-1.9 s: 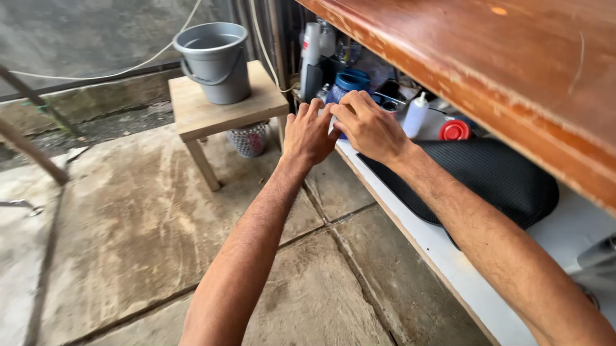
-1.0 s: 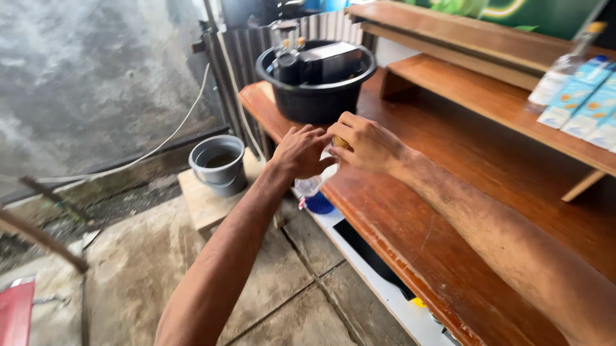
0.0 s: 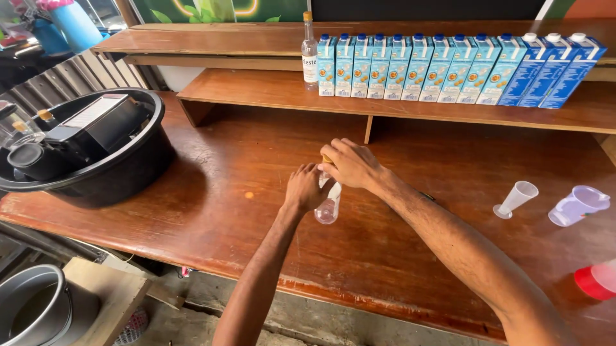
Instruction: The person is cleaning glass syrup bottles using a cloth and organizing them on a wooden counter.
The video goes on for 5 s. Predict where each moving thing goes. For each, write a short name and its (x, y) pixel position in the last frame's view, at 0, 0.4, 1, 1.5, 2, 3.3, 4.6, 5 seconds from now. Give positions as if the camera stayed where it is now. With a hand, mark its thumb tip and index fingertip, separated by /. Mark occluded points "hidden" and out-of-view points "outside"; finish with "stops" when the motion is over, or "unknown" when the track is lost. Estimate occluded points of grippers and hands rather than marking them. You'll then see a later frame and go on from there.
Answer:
clear glass syrup bottle with gold cap: (328, 197) (341, 186) (338, 186) stops
dark gray and yellow cloth: (427, 196) (427, 196) (427, 196) (427, 196) (407, 204) (411, 170) (346, 135) (331, 137)
left hand: (334, 181)/(323, 173) (347, 166)/(337, 159) (340, 171)/(330, 164) (337, 193)/(325, 174) (379, 233)/(372, 225) (396, 186)/(391, 183) (339, 172)/(338, 168) (341, 173)/(336, 167)
right hand: (321, 166)/(327, 159) (336, 154)/(341, 147) (332, 156)/(332, 147) (347, 163)/(344, 139) (407, 219)/(404, 200) (401, 175)/(399, 180) (335, 160)/(322, 144) (330, 154)/(331, 150)

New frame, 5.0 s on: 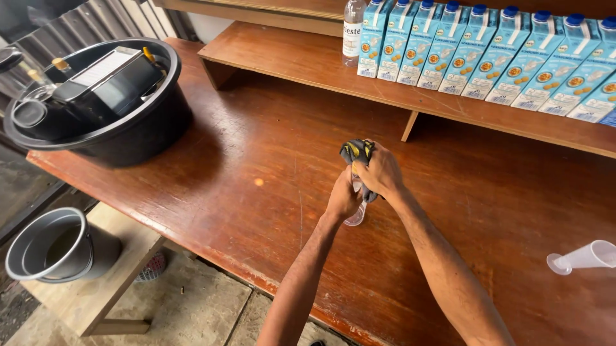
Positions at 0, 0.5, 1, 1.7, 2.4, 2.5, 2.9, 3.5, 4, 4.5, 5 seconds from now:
clear glass syrup bottle with gold cap: (356, 202) (355, 203) (359, 208) (324, 186) (330, 194) (329, 193) (329, 198) (326, 197) (320, 202) (316, 197) (314, 195)
dark gray and yellow cloth: (358, 156) (359, 174) (354, 171) (334, 172) (326, 181) (329, 187) (354, 194) (331, 189) (341, 204) (312, 179) (320, 186)
left hand: (367, 185)/(362, 176) (369, 190)/(369, 170) (371, 195)/(372, 181) (330, 168)/(329, 150) (326, 157)/(339, 148) (323, 156)/(338, 146) (308, 165)/(322, 156) (318, 173)/(327, 159) (292, 178)/(303, 178) (306, 171)/(307, 171) (294, 168)/(307, 165)
right hand: (358, 159)/(361, 154) (364, 184)/(356, 156) (361, 181)/(354, 159) (329, 179)/(334, 164) (323, 181)/(330, 156) (322, 188)/(332, 166) (346, 195)/(348, 201) (325, 195)/(331, 184) (330, 199)/(338, 198) (312, 180)/(320, 160) (315, 187)/(321, 177)

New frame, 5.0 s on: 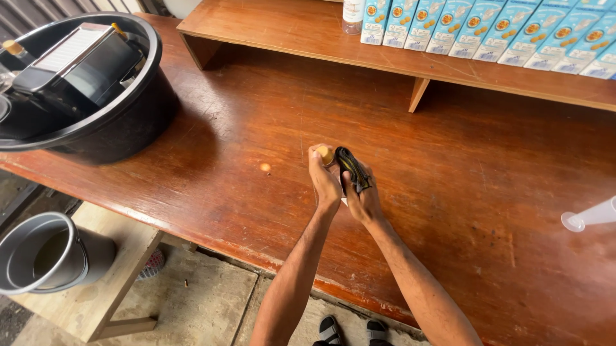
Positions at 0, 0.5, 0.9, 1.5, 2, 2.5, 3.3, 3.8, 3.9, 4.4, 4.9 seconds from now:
clear glass syrup bottle with gold cap: (339, 179) (346, 197) (355, 202) (354, 201) (348, 218) (360, 225) (359, 222) (353, 228) (358, 227) (375, 229) (374, 219)
dark gray and yellow cloth: (352, 170) (370, 187) (369, 188) (360, 187) (367, 204) (376, 211) (347, 205) (369, 209) (372, 206) (386, 211) (372, 204)
left hand: (316, 152)/(330, 148) (297, 170)/(318, 169) (309, 170)/(322, 168) (338, 183)/(329, 173) (308, 202)/(305, 197) (322, 206)/(316, 190) (327, 206)/(313, 194) (314, 207)/(302, 196) (323, 201)/(309, 191) (338, 195)/(332, 176) (339, 206)/(333, 183)
right hand: (343, 171)/(346, 159) (360, 179)/(357, 179) (362, 189)/(357, 197) (355, 197)/(349, 172) (360, 210)/(360, 198) (368, 213)/(368, 211) (342, 212)/(338, 200) (360, 212)/(361, 202) (367, 210)/(367, 205) (375, 201)/(366, 207) (366, 207)/(359, 176)

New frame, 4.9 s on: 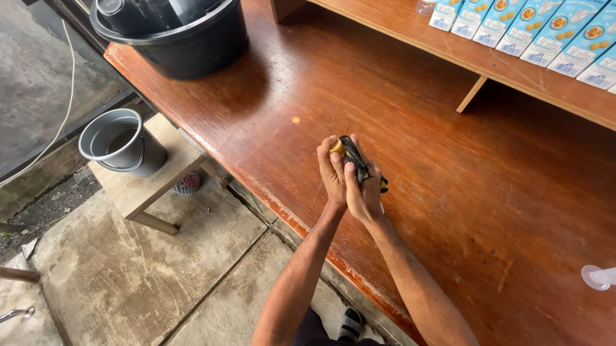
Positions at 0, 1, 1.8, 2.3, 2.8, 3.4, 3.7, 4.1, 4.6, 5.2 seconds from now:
clear glass syrup bottle with gold cap: (358, 179) (358, 192) (348, 184) (346, 188) (358, 178) (360, 180) (364, 182) (367, 183) (379, 189) (420, 190)
dark gray and yellow cloth: (355, 161) (381, 192) (350, 176) (372, 189) (367, 164) (364, 173) (390, 183) (392, 186) (363, 162) (400, 182)
left hand: (330, 156)/(333, 137) (341, 156)/(327, 141) (337, 157)/(311, 146) (322, 153)/(306, 143) (339, 159)/(330, 143) (343, 160)/(324, 148) (341, 161)/(326, 148) (341, 155)/(335, 139) (347, 161)/(344, 144) (354, 170)/(350, 160)
right hand: (348, 160)/(353, 133) (376, 189)/(377, 194) (343, 179)/(346, 158) (365, 192)/(370, 186) (358, 152)/(357, 150) (360, 178)/(363, 159) (382, 188)/(385, 178) (388, 182)/(387, 185) (353, 163)/(361, 143) (375, 186)/(384, 164)

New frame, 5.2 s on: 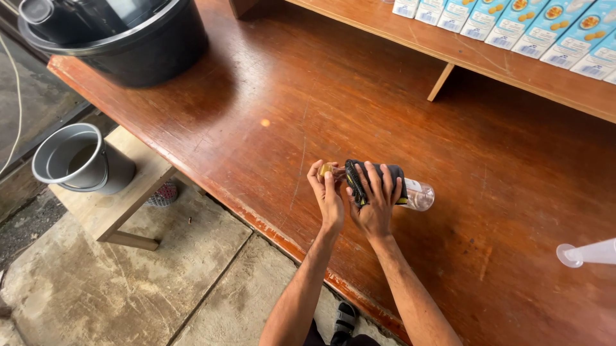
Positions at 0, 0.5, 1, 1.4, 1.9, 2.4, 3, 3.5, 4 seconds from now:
clear glass syrup bottle with gold cap: (395, 189) (393, 185) (410, 193) (430, 196) (448, 185) (417, 183) (415, 180) (412, 179) (400, 177)
dark gray and yellow cloth: (373, 183) (421, 179) (431, 184) (415, 182) (418, 184) (436, 174) (436, 180) (425, 161) (417, 170)
left hand: (327, 174)/(321, 163) (339, 160)/(348, 166) (377, 167)/(378, 173) (387, 163)/(385, 163) (384, 160)/(382, 175) (383, 153)/(378, 173) (398, 135)/(396, 131) (404, 138)/(420, 136) (386, 134)/(394, 134)
right hand: (348, 189)/(356, 166) (412, 175)/(421, 170) (427, 178)/(432, 173) (400, 184)/(400, 161) (396, 188)/(399, 166) (432, 170)/(436, 169) (435, 169)/(431, 180) (418, 150)/(403, 150) (418, 174)/(412, 161)

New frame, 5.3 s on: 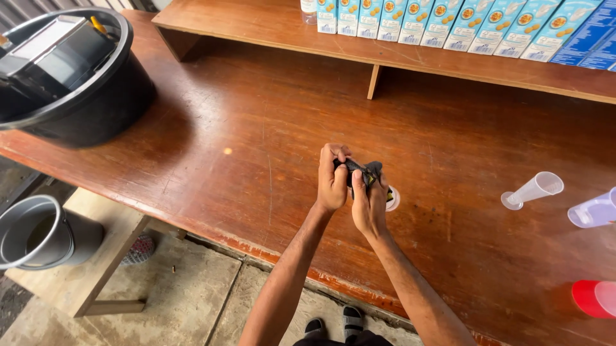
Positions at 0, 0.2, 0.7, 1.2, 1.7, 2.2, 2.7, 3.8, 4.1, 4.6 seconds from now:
clear glass syrup bottle with gold cap: (375, 190) (377, 190) (360, 192) (356, 201) (361, 205) (348, 197) (355, 211) (361, 218) (359, 219) (361, 226)
dark gray and yellow cloth: (364, 175) (365, 178) (387, 183) (394, 198) (363, 192) (368, 190) (396, 209) (378, 214) (389, 212) (399, 222)
left hand: (344, 164)/(343, 162) (345, 164)/(346, 164) (346, 159)/(341, 174) (349, 168)/(347, 169) (349, 168)/(351, 164) (338, 158)/(350, 166) (343, 168)/(342, 184) (364, 185)/(356, 192) (344, 180)/(342, 195) (345, 188)/(341, 190)
right hand: (356, 174)/(349, 174) (353, 175)/(352, 173) (384, 175)/(382, 184) (390, 192)/(390, 206) (357, 183)/(358, 183) (353, 181)/(361, 178) (394, 202)/(391, 211) (369, 208)/(375, 198) (385, 209)/(383, 211) (398, 217)/(396, 224)

